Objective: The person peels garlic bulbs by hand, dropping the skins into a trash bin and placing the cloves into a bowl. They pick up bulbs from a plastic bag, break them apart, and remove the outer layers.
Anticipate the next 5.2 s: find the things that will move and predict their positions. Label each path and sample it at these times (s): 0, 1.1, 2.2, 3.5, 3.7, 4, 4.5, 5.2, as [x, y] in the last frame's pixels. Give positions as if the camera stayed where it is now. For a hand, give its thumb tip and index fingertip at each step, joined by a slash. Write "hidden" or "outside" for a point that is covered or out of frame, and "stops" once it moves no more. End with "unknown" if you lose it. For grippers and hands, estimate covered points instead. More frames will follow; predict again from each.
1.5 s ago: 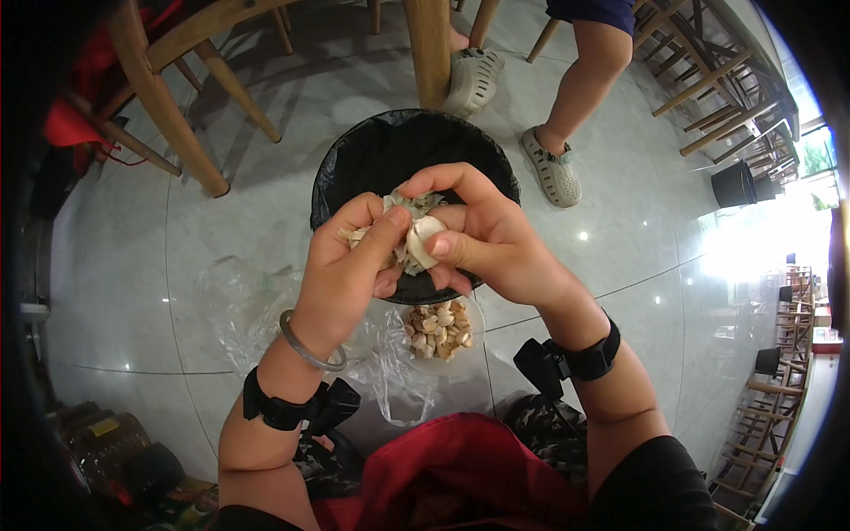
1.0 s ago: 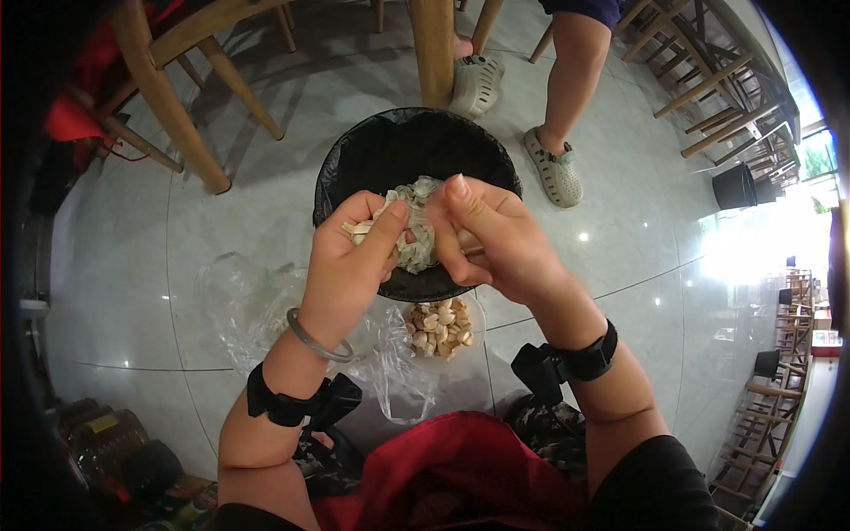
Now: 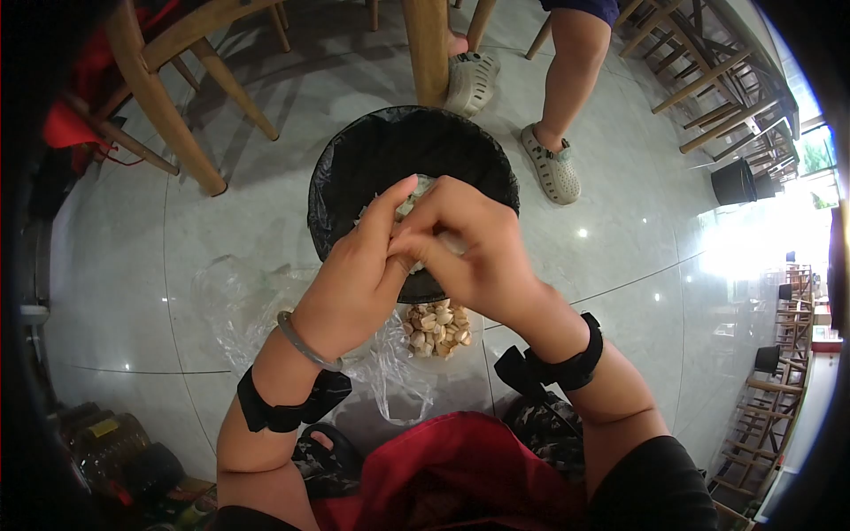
partly peeled garlic piece: [402, 231] [411, 244] [399, 255] hidden hidden hidden hidden hidden
white garlic bulb: hidden hidden hidden hidden [282, 306] [266, 213] [372, 228] [378, 231]
left hand: [408, 245]/[410, 182] [381, 216]/[403, 218] [351, 239]/[345, 258] [277, 310]/[273, 294] [292, 314]/[287, 299] [222, 175]/[288, 153] [367, 185]/[379, 192] [395, 215]/[375, 192]
right hand: [402, 238]/[411, 224] [413, 225]/[417, 244] [378, 276]/[386, 254] [384, 337]/[375, 314] [404, 309]/[384, 285] [403, 259]/[392, 207] [415, 240]/[409, 207] [423, 235]/[424, 224]

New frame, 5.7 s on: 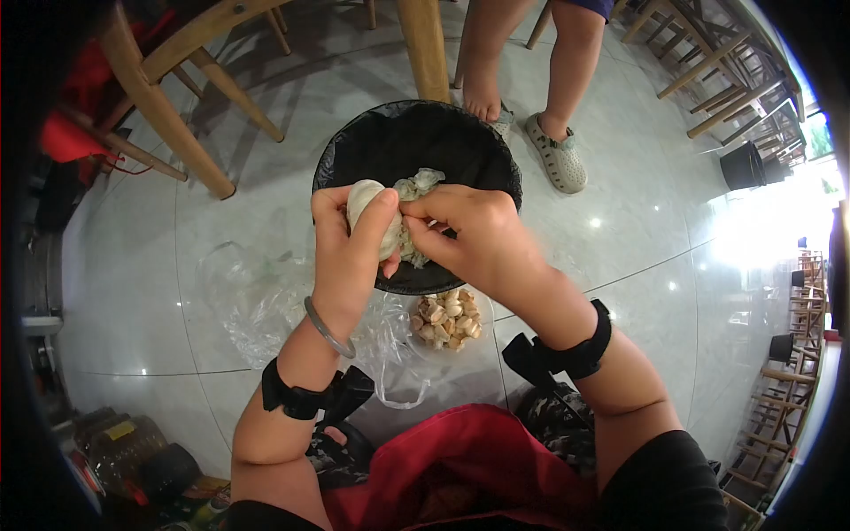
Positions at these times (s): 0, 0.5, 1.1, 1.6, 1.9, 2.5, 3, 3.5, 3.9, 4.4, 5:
white garlic bulb: [373, 218] [378, 223] [402, 217] [379, 216] [386, 214] [395, 226] [374, 215] [384, 228] [370, 225] [347, 230] [398, 230]
left hand: [385, 188]/[365, 193] [388, 209]/[376, 184] [401, 207]/[412, 196] [382, 238]/[386, 169] [403, 232]/[387, 175] [406, 250]/[396, 189] [384, 247]/[381, 168] [387, 255]/[388, 182] [375, 268]/[379, 174] [305, 260]/[366, 172] [385, 219]/[417, 199]
right hand: [418, 225]/[414, 211] [423, 210]/[422, 208] [432, 196]/[436, 190] [477, 167]/[474, 145] [425, 215]/[418, 193] [430, 207]/[435, 195] [420, 227]/[421, 218] [421, 231]/[420, 224] [425, 237]/[433, 228] [495, 177]/[484, 163] [427, 234]/[432, 212]

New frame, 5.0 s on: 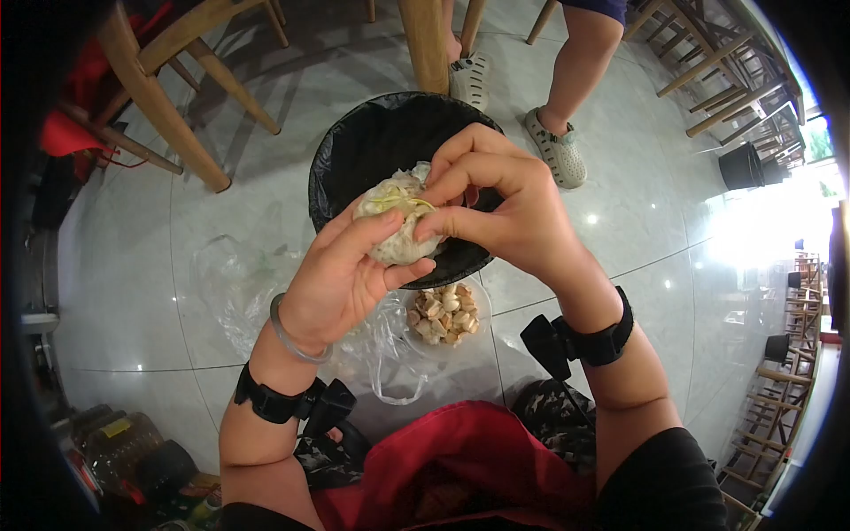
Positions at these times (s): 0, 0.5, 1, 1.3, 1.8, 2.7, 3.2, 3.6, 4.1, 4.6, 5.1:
white garlic bulb: [397, 222] [387, 223] [306, 175] [373, 197] [373, 203] [312, 170] [386, 211] [391, 211] [386, 202] [371, 219] [381, 204]
left hand: [383, 209]/[417, 190] [375, 196]/[411, 194] [272, 158]/[324, 154] [346, 176]/[365, 172] [373, 192]/[364, 160] [282, 159]/[308, 147] [416, 231]/[387, 163] [340, 186]/[378, 153] [413, 231]/[361, 152] [396, 217]/[366, 172] [368, 193]/[370, 164]
right hand: [427, 225]/[432, 202] [421, 235]/[429, 212] [442, 223]/[449, 208] [414, 219]/[416, 185] [408, 212]/[421, 196] [462, 190]/[459, 177] [408, 200]/[395, 194] [425, 169]/[399, 157] [411, 202]/[408, 166] [395, 214]/[386, 196] [382, 226]/[393, 189]

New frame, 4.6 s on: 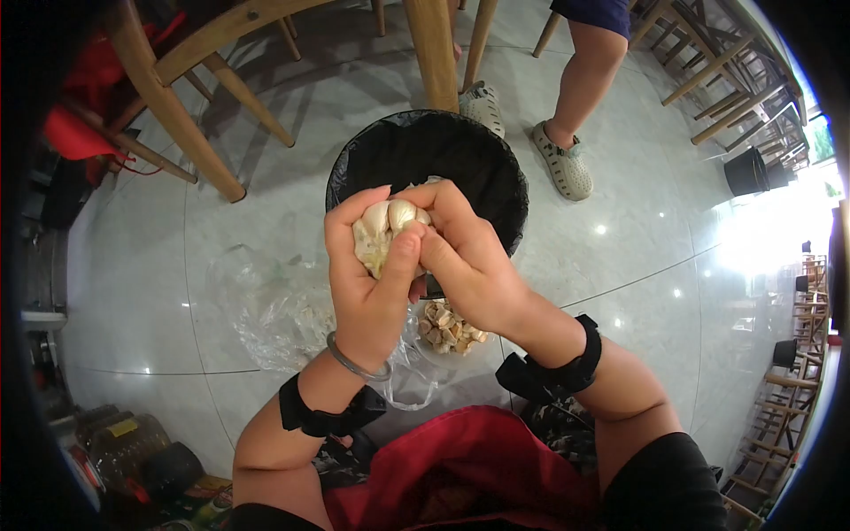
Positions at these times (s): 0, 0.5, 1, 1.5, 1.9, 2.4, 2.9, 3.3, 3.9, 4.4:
white garlic bulb: [390, 234] [400, 221] [402, 240] [384, 224] [387, 212] [419, 244] [414, 232] [382, 231] [364, 227] [344, 218]
tan garlic cloves: hidden hidden hidden [436, 225] [446, 213] [458, 198] [469, 184] [445, 205] [433, 217] [449, 210]
left hand: [414, 233]/[385, 191] [388, 210]/[389, 183] [407, 237]/[400, 209] [347, 192]/[383, 178] [407, 231]/[387, 170] [434, 260]/[424, 203] [433, 260]/[425, 193] [417, 211]/[414, 210] [390, 201]/[394, 211] [374, 195]/[365, 202]
right hand: [412, 230]/[403, 212] [401, 241]/[410, 206] [416, 238]/[420, 220] [446, 200]/[393, 190] [455, 186]/[440, 199] [433, 230]/[419, 205] [490, 153]/[436, 165] [444, 179]/[416, 191] [417, 230]/[412, 195] [442, 214]/[428, 205]

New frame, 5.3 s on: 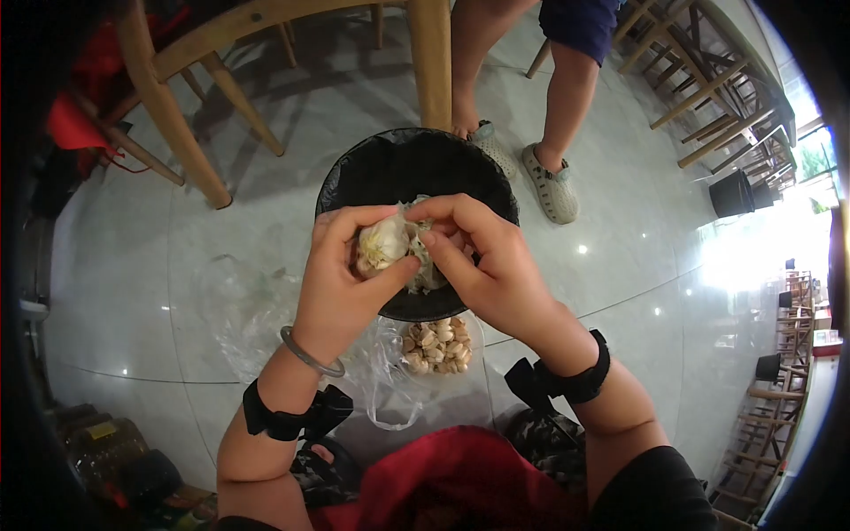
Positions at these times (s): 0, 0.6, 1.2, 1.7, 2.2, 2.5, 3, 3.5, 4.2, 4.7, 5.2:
white garlic bulb: [384, 244] [395, 244] [385, 225] [397, 267] [396, 273] [394, 278] [356, 242] [367, 247] [389, 244] [406, 250] [390, 240]
left hand: [410, 263]/[386, 211] [418, 268]/[386, 199] [397, 243]/[383, 197] [437, 287]/[409, 229] [429, 294]/[417, 244] [426, 302]/[417, 254] [381, 254]/[385, 208] [397, 256]/[379, 220] [415, 267]/[392, 194] [417, 274]/[403, 197] [408, 265]/[401, 194]
right hand: [429, 240]/[420, 217] [417, 252]/[416, 212] [412, 244]/[411, 200] [423, 232]/[419, 243] [429, 248]/[427, 243] [429, 262]/[424, 250] [423, 296]/[403, 230] [422, 254]/[416, 238] [412, 259]/[416, 208] [415, 266]/[408, 215] [440, 236]/[411, 201]

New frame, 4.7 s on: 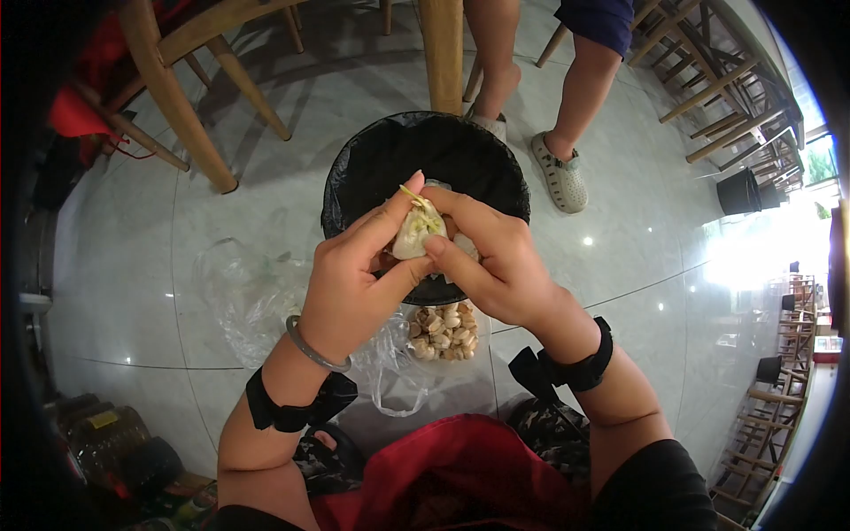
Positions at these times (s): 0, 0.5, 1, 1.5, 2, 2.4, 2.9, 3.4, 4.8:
white garlic bulb: [420, 230] [404, 219] [388, 231] [376, 243] [368, 235] [347, 223] [353, 227] [358, 234] [330, 218]
garlic cloves with green sprout: hidden [444, 213] [435, 221] [437, 219] [484, 190] [448, 210] [428, 226] [428, 234] hidden
left hand: [430, 256]/[418, 176] [423, 244]/[416, 172] [418, 241]/[412, 203] [416, 238]/[398, 227] [406, 215]/[408, 210] [396, 212]/[399, 194] [399, 213]/[399, 213] [400, 211]/[408, 215] [359, 208]/[360, 183]
right hand: [428, 247]/[422, 194] [456, 215]/[425, 180] [442, 232]/[433, 196] [422, 224]/[429, 202] [498, 158]/[472, 147] [436, 227]/[437, 178] [422, 244]/[430, 204] [420, 259]/[433, 204] [451, 375]/[442, 357]

